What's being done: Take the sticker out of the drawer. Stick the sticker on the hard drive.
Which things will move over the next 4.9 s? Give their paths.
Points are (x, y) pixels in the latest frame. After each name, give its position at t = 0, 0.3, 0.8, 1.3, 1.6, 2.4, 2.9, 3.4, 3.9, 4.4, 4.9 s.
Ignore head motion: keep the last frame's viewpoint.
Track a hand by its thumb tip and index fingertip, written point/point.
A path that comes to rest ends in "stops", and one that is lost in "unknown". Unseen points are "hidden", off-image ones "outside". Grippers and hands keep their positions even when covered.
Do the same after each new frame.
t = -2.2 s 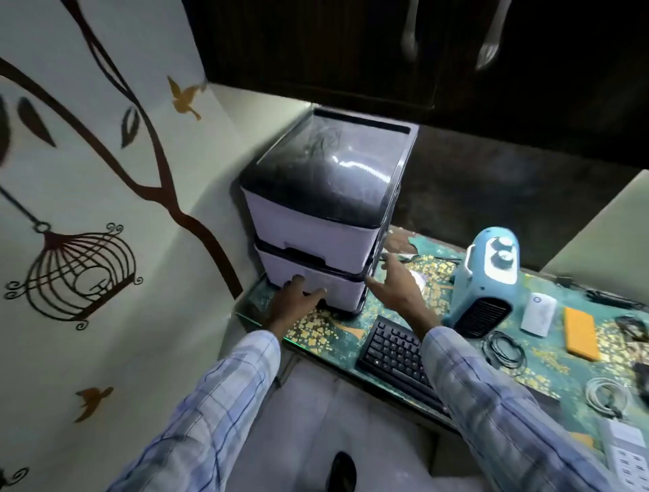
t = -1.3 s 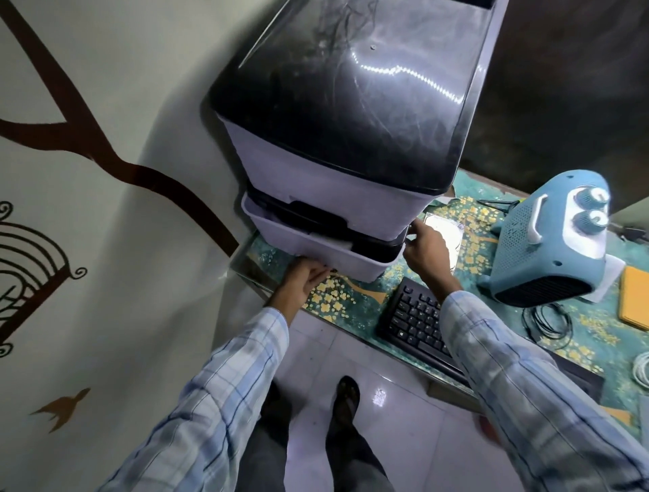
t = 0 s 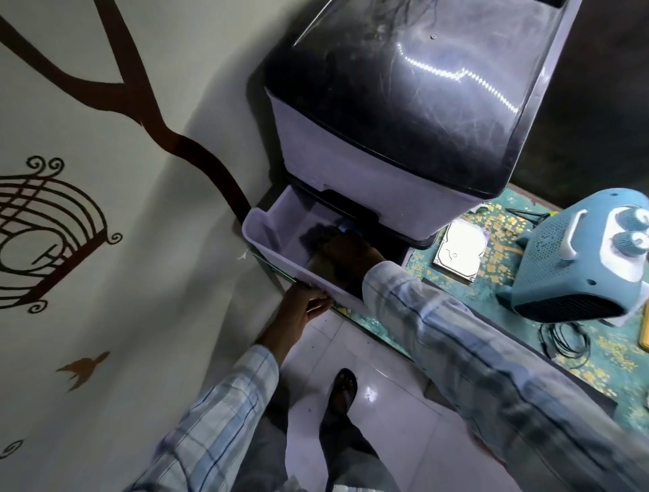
lavender plastic drawer: (309, 254) (307, 255) (308, 251) (328, 234) (339, 226) (345, 231) stops
beige sheet of blue stickers: (327, 264) (322, 257) (314, 245) (469, 264) (523, 322) (464, 342) (453, 348) (450, 342) (454, 341) (462, 337) (459, 334)
left hand: (325, 294)/(326, 286) (324, 298)/(322, 289) (327, 292)/(326, 284) (347, 257)/(354, 257) (357, 244)/(362, 242) (454, 334)/(453, 337) (439, 337)/(436, 329) (442, 334)/(446, 324) (457, 333)/(455, 328) (454, 304)/(453, 307) (456, 293)/(450, 295)

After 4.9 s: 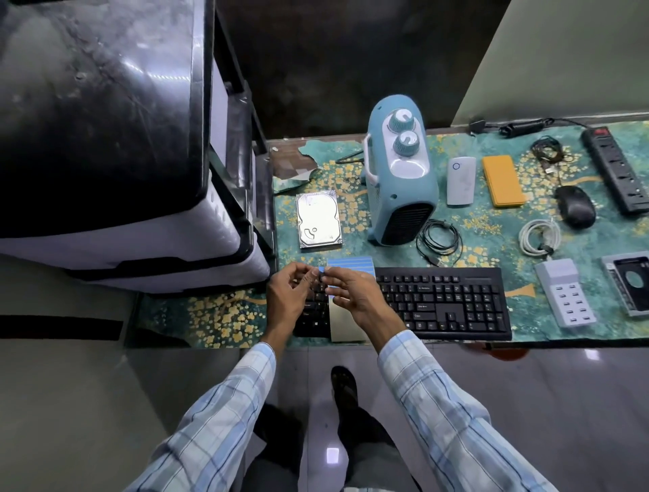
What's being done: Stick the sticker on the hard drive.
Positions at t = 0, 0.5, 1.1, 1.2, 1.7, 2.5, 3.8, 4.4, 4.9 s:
beige sheet of blue stickers: (348, 300) (348, 300) (348, 300) (348, 300) (348, 300) (351, 298) (362, 302) (358, 303) (364, 293)
small blue sticker: (321, 270) (324, 221) (318, 216) (317, 215) (312, 211) stops
left hand: (315, 269)/(313, 273) (320, 260)/(314, 242) (322, 257)/(321, 241) (321, 257)/(320, 240) (323, 257)/(320, 241) (342, 315)/(333, 290) (346, 297)/(344, 292) (339, 282)/(341, 283) (355, 279)/(354, 277)
right hand: (326, 271)/(323, 274) (329, 225)/(326, 229) (317, 213)/(317, 217) (315, 212)/(316, 215) (329, 223)/(333, 220) (368, 297)/(378, 284) (357, 307)/(359, 301) (359, 300)/(364, 295) (367, 296)/(375, 276)

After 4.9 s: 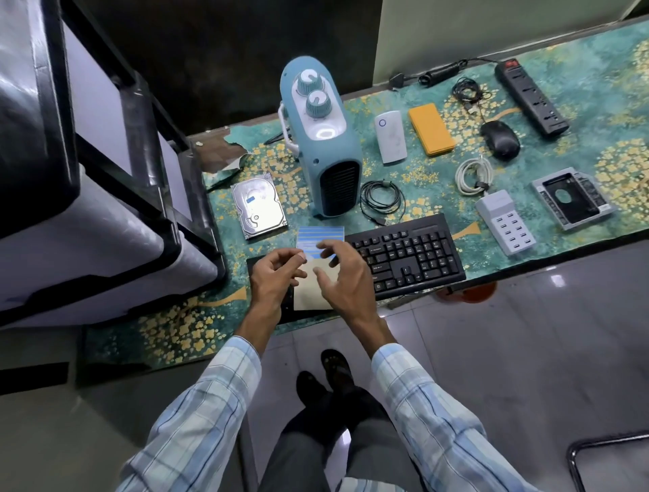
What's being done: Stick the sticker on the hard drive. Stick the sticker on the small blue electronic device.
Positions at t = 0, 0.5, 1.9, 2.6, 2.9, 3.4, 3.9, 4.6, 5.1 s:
blue portable heater: (320, 137) (320, 137) (322, 129) (362, 138) (356, 165) (350, 164) (348, 171) (345, 129) (328, 125)
small blue sticker: (303, 254) (299, 257) (287, 209) (302, 171) (300, 156) hidden hidden hidden hidden
left hand: (302, 255)/(301, 254) (296, 257)/(299, 254) (283, 212)/(282, 212) (295, 172)/(296, 174) (297, 160)/(299, 167) (300, 163)/(299, 165) (302, 171)/(297, 171) (301, 188)/(301, 184) (341, 206)/(307, 169)
right hand: (317, 270)/(321, 247) (304, 263)/(306, 264) (301, 142)/(307, 86) (387, 111)/(417, 94) (391, 151)/(407, 138) (388, 160)/(398, 154) (383, 165)/(397, 157) (352, 115)/(394, 77) (291, 123)/(335, 59)

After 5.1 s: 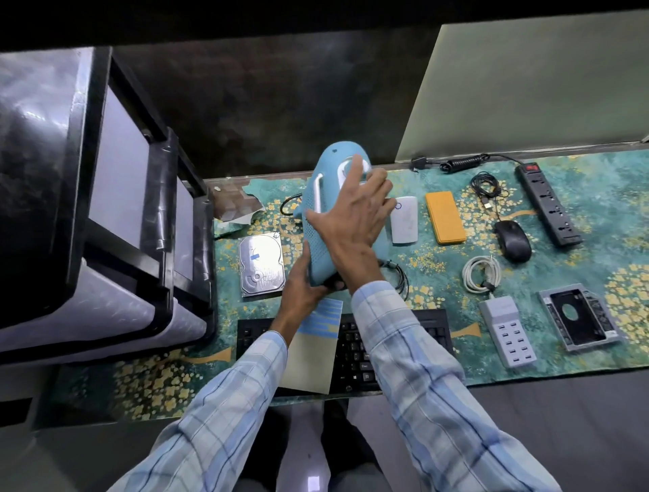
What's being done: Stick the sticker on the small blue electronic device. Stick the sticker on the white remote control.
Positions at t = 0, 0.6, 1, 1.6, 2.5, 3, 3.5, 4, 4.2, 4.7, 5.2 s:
beige sheet of blue stickers: (312, 346) (312, 346) (312, 346) (312, 342) (324, 340) (331, 342) (355, 343) (345, 349) stops
blue portable heater: (343, 213) (327, 211) stops
small blue sticker: hidden hidden hidden hidden hidden hidden (362, 322) (385, 276) (393, 261) (411, 226) (404, 213)
left hand: (342, 289)/(315, 243) (324, 288)/(315, 259) (311, 293)/(294, 272) (302, 318)/(293, 302) (334, 329)/(335, 321) (343, 322)/(342, 321) (371, 309)/(369, 308) (406, 296)/(403, 290) (413, 285)/(412, 282) (405, 240)/(400, 227) (404, 226)/(402, 190)
right hand: (306, 208)/(360, 159) (297, 213)/(325, 174) (350, 252)/(360, 247) (325, 343)/(336, 323) (338, 330)/(336, 328) (349, 329)/(343, 331) (391, 318)/(401, 302) (411, 300)/(413, 297) (419, 288)/(419, 288) (421, 228)/(417, 231) (412, 214)/(408, 218)

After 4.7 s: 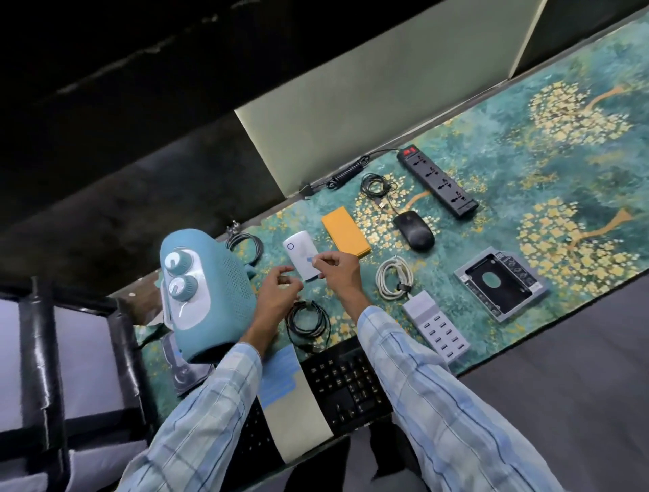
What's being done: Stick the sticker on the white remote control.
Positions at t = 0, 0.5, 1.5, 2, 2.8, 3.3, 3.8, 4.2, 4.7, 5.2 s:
beige sheet of blue stickers: (292, 403) (292, 403) (292, 403) (292, 403) (301, 391) (305, 383) (310, 382) (316, 381) (318, 383) (316, 376)
small blue sticker: (310, 260) (302, 247) stops
left hand: (299, 282)/(293, 269) (297, 266)/(287, 231) (291, 283)/(290, 242) (279, 392)/(269, 366) (295, 390)/(285, 371) (301, 370)/(298, 366) (304, 358)/(302, 359) (310, 363)/(308, 359) stops
right hand: (315, 260)/(315, 263) (307, 248)/(306, 252) (319, 273)/(323, 271) (308, 351)/(309, 340) (295, 371)/(300, 375) (308, 367)/(308, 365) (313, 361)/(312, 359) (324, 362)/(320, 360) (321, 368)/(314, 366) (321, 364)/(317, 359)

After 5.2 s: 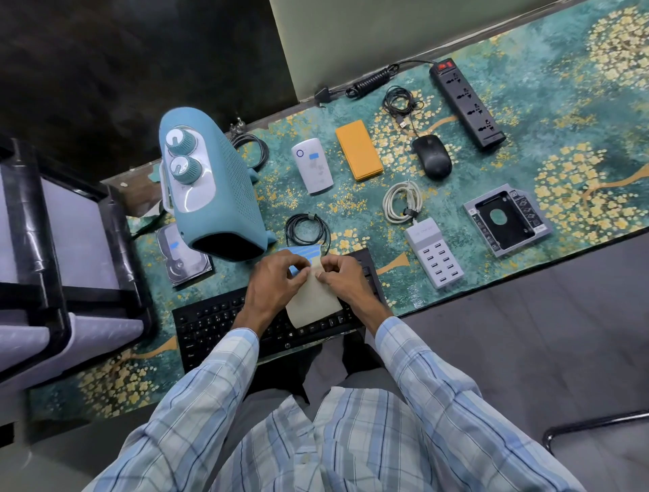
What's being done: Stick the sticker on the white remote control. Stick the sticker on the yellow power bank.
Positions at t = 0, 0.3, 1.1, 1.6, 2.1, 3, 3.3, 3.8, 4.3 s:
beige sheet of blue stickers: (309, 287) (311, 290) (313, 289) (316, 302) stops
small blue sticker: hidden hidden (310, 265) (322, 255) (339, 229) (389, 161) (391, 157) (369, 153) hidden
left hand: (308, 271)/(308, 269) (305, 269)/(305, 269) (304, 258)/(305, 260) (317, 252)/(319, 250) (330, 227)/(335, 230) (385, 164)/(341, 128) (367, 142)/(359, 148) (356, 178)/(366, 165) (352, 157)/(365, 158)
right hand: (318, 273)/(315, 268) (322, 271)/(315, 267) (325, 275)/(326, 263) (319, 258)/(320, 251) (345, 230)/(347, 230) (392, 162)/(392, 164) (395, 160)/(397, 160) (369, 154)/(372, 156) (368, 159)/(369, 160)

